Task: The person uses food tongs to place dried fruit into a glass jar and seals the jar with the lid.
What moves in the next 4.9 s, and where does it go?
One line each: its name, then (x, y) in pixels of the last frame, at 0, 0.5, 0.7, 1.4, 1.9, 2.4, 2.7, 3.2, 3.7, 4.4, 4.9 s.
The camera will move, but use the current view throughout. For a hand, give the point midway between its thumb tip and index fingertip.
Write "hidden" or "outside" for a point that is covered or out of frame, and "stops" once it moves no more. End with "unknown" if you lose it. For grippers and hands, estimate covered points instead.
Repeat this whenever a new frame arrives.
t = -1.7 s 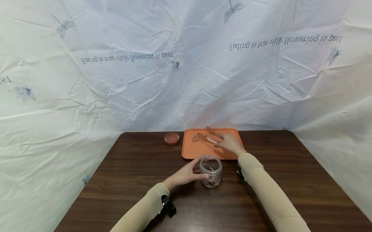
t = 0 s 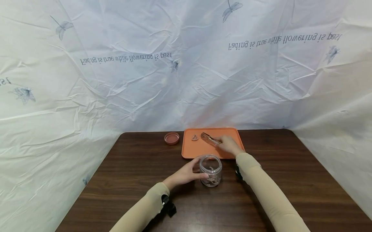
metal food tongs: (214, 140) (215, 139) (216, 138) (221, 132) (228, 131) (233, 135) (236, 145) (237, 154) (235, 160) (232, 161) (231, 159)
small dried fruit piece: hidden hidden hidden hidden hidden hidden (212, 141) (210, 154) (208, 159) stops
right hand: (215, 142) (217, 141) (219, 140) (223, 134) (232, 133) (239, 139) (242, 149) (242, 157) (238, 163) (235, 163) (235, 162)

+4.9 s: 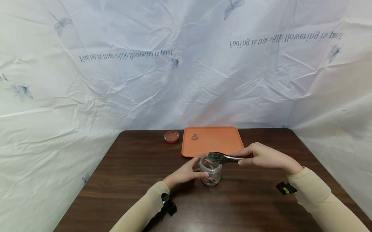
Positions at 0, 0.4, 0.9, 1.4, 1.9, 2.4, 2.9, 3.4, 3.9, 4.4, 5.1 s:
metal food tongs: (232, 159) (231, 157) (231, 147) (224, 127) (217, 123) (209, 124) (205, 133) (203, 138) (203, 138) (204, 137) (212, 138)
right hand: (235, 161) (235, 160) (235, 149) (226, 128) (217, 122) (208, 125) (206, 133) (205, 139) (204, 140) (205, 139) (214, 141)

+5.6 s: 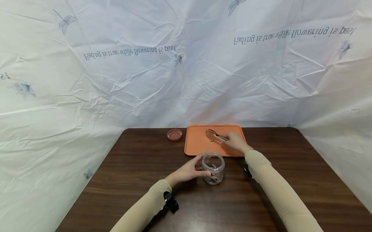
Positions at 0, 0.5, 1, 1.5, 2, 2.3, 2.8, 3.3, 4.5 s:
metal food tongs: (220, 137) (221, 135) (221, 131) (228, 120) (234, 113) (235, 110) (238, 112) (234, 126) (228, 154)
curled dried fruit slice: (211, 137) (212, 137) (212, 132) (217, 119) (221, 112) (221, 108) (220, 110) (215, 127) (211, 157)
right hand: (221, 140) (223, 139) (224, 133) (231, 121) (238, 115) (240, 112) (243, 115) (241, 129) (230, 157)

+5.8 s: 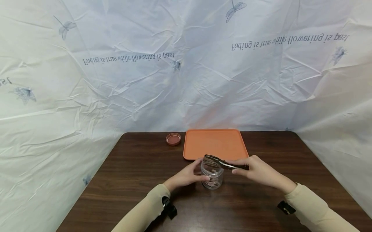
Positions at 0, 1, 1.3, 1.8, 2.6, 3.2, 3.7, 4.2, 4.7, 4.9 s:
metal food tongs: (228, 165) (236, 142) (236, 142) (247, 128) (268, 128) (263, 140) (261, 146) stops
right hand: (231, 168) (241, 146) (241, 144) (252, 131) (270, 127) (264, 136) (263, 145) stops

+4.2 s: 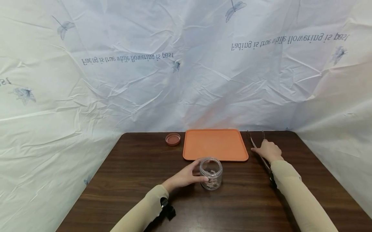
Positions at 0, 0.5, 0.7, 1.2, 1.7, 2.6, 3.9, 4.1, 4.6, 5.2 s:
left hand: (209, 170) (209, 170) (209, 170) (209, 170) (209, 170) (207, 165) (170, 128) (170, 127) (170, 133) (172, 137)
right hand: (262, 147) (263, 147) (263, 146) (268, 148) (251, 152) (229, 161) (217, 170) stops

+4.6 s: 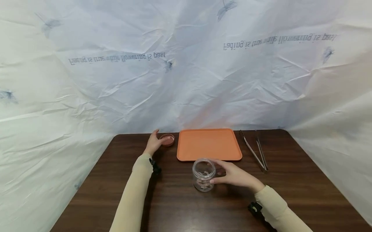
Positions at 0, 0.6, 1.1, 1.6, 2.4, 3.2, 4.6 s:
round reddish jar lid: (167, 139) (167, 139) (167, 139) (164, 136) (168, 134) (170, 153) (192, 157)
left hand: (163, 134) (165, 138) (167, 140) (164, 136) (168, 133) (170, 153) (196, 158)

